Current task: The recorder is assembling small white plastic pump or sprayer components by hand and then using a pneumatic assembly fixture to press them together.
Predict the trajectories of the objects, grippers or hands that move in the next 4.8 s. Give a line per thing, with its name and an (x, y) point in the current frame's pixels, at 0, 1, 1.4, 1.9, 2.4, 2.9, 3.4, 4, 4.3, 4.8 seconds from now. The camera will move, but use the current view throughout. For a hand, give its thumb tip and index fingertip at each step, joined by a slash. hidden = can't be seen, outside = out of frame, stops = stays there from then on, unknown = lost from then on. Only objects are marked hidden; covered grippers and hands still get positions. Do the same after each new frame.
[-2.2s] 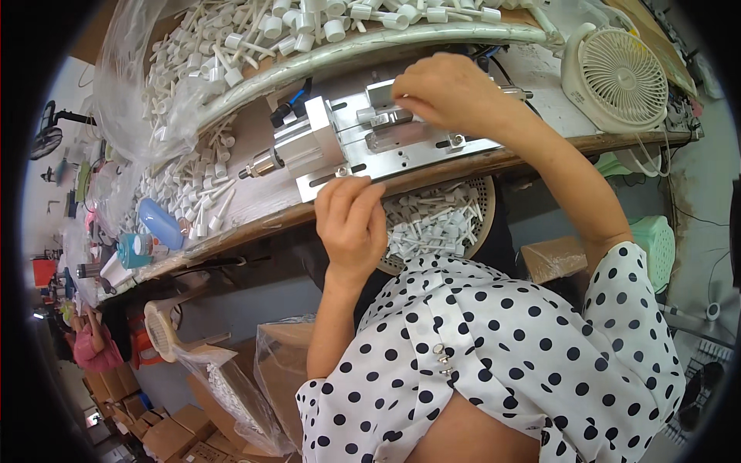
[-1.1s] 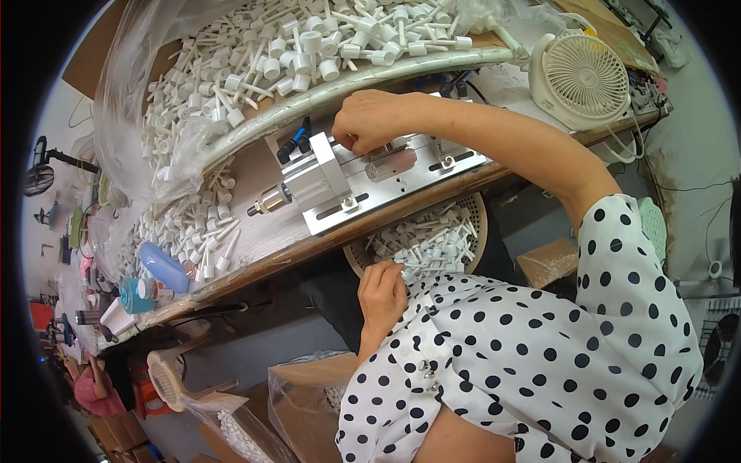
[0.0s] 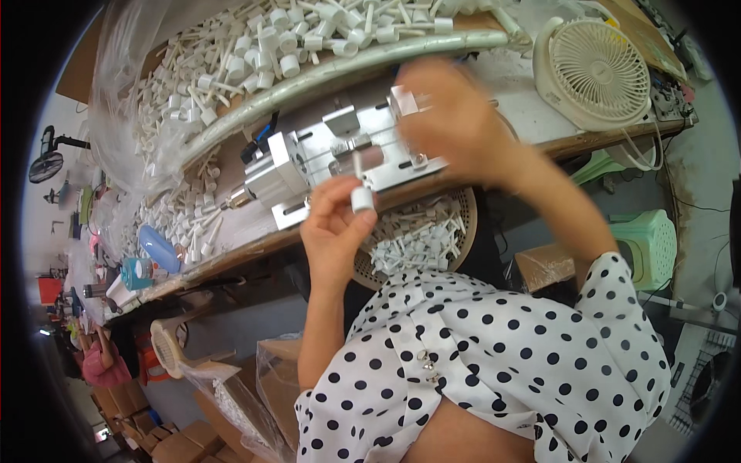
white plastic pump part: (361, 193) (352, 138) hidden hidden hidden hidden hidden hidden hidden hidden
white plastic pump part: hidden (445, 77) (379, 162) (338, 166) hidden hidden hidden hidden hidden hidden
white plastic pump part: hidden hidden hidden (236, 119) (353, 153) (350, 135) hidden hidden hidden hidden
white plastic pump part: hidden hidden hidden hidden hidden (405, 58) (348, 137) (366, 173) hidden hidden
white plastic pump part: hidden hidden hidden hidden hidden hidden hidden (265, 51) (258, 113) (347, 137)
left hand: (371, 212)/(358, 182) (365, 182)/(368, 153) (280, 22)/(261, 15) (211, 120)/(220, 109) (370, 178)/(360, 157) (377, 172)/(367, 151) (356, 222)/(344, 204) (273, 47)/(261, 37) (275, 110)/(268, 96) (373, 167)/(364, 153)
right hand: (411, 123)/(411, 111) (444, 100)/(449, 77) (382, 185)/(391, 156) (364, 189)/(361, 167) (389, 35)/(390, 32) (411, 75)/(417, 58) (369, 187)/(370, 163) (363, 103)/(357, 85) (353, 27)/(347, 17) outside

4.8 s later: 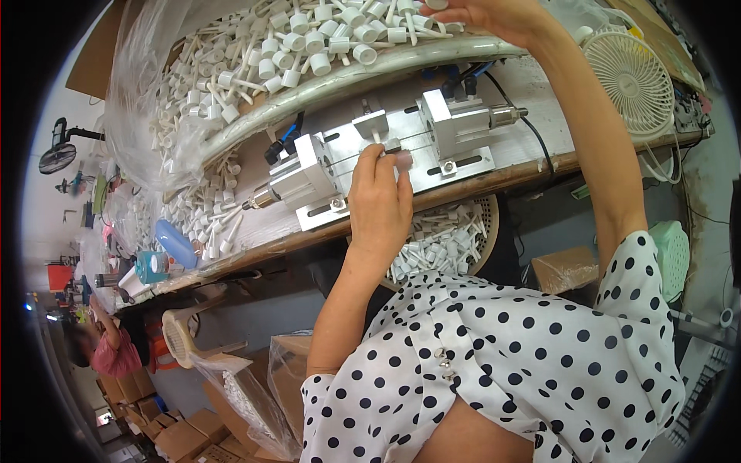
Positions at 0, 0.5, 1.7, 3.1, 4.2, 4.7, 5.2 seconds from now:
white plastic pump part: (377, 140) (394, 196) hidden hidden hidden hidden hidden
white plastic pump part: (437, 5) (401, 173) hidden hidden hidden hidden hidden
white plastic pump part: hidden hidden hidden hidden (323, 29) (375, 139) (385, 185)
white plastic pump part: hidden hidden hidden hidden hidden (421, 89) (406, 164)
left hand: (402, 171)/(393, 156) (318, 21)/(312, 14) (403, 173)/(394, 159) (405, 172)/(395, 155) (333, 37)/(322, 26) (400, 174)/(395, 156) (264, 39)/(262, 28)
right hand: outside (406, 185)/(404, 162) (399, 35)/(395, 49) (389, 32)/(400, 27) outside (434, 100)/(424, 77) (420, 167)/(411, 152)

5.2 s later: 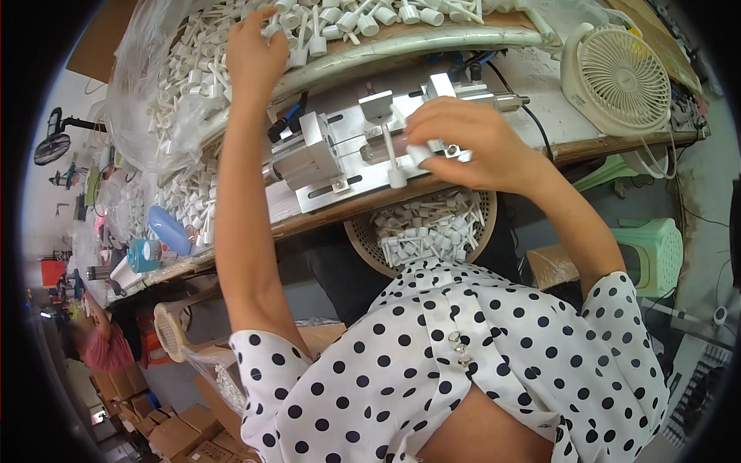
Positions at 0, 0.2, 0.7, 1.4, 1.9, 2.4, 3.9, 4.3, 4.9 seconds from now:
white plastic pump part: (417, 148) (389, 123) (401, 156) hidden hidden hidden hidden hidden hidden
white plastic pump part: hidden (275, 25) (356, 128) (400, 157) hidden hidden hidden hidden hidden
white plastic pump part: hidden hidden hidden (449, 116) (390, 122) hidden hidden hidden hidden
white plastic pump part: hidden hidden hidden hidden (290, 19) (391, 156) hidden hidden hidden
white plastic pump part: hidden hidden hidden hidden hidden hidden (378, 154) (387, 125) (385, 162)
white plastic pump part: hidden hidden hidden hidden hidden hidden (432, 19) (444, 47) (411, 146)
left hand: (276, 24)/(274, 13) (276, 26)/(273, 13) (356, 140)/(350, 124) (341, 71)/(329, 60) (286, 14)/(280, 8) (393, 161)/(388, 142) (379, 156)/(373, 139) (416, 159)/(405, 144) (398, 165)/(389, 152)
right hand: (429, 152)/(421, 137) (408, 162)/(408, 156) (428, 27)/(429, 13) (438, 135)/(423, 104) (398, 175)/(393, 161) (416, 20)/(414, 12) (435, 21)/(432, 14) (454, 55)/(443, 42) (426, 154)/(412, 140)

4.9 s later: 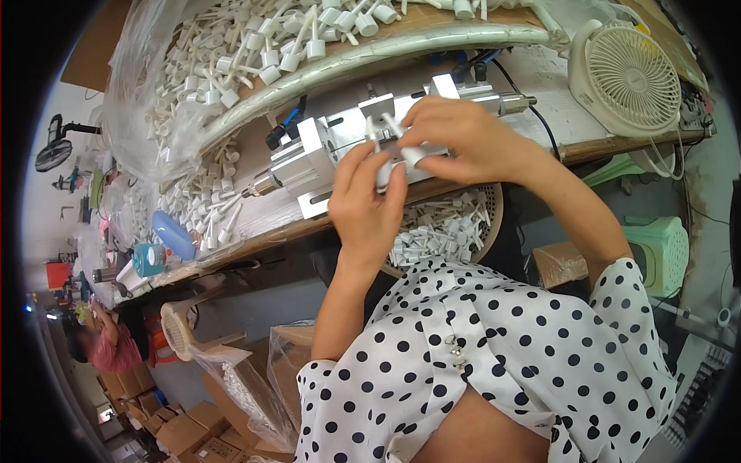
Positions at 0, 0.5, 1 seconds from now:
white plastic pump part: (382, 167) (396, 238) hidden
white plastic pump part: (409, 149) (376, 128) hidden
left hand: (396, 169)/(386, 156) (400, 244)/(391, 229) (302, 83)/(306, 72)
right hand: (424, 158)/(409, 144) (399, 160)/(390, 153) (406, 8)/outside

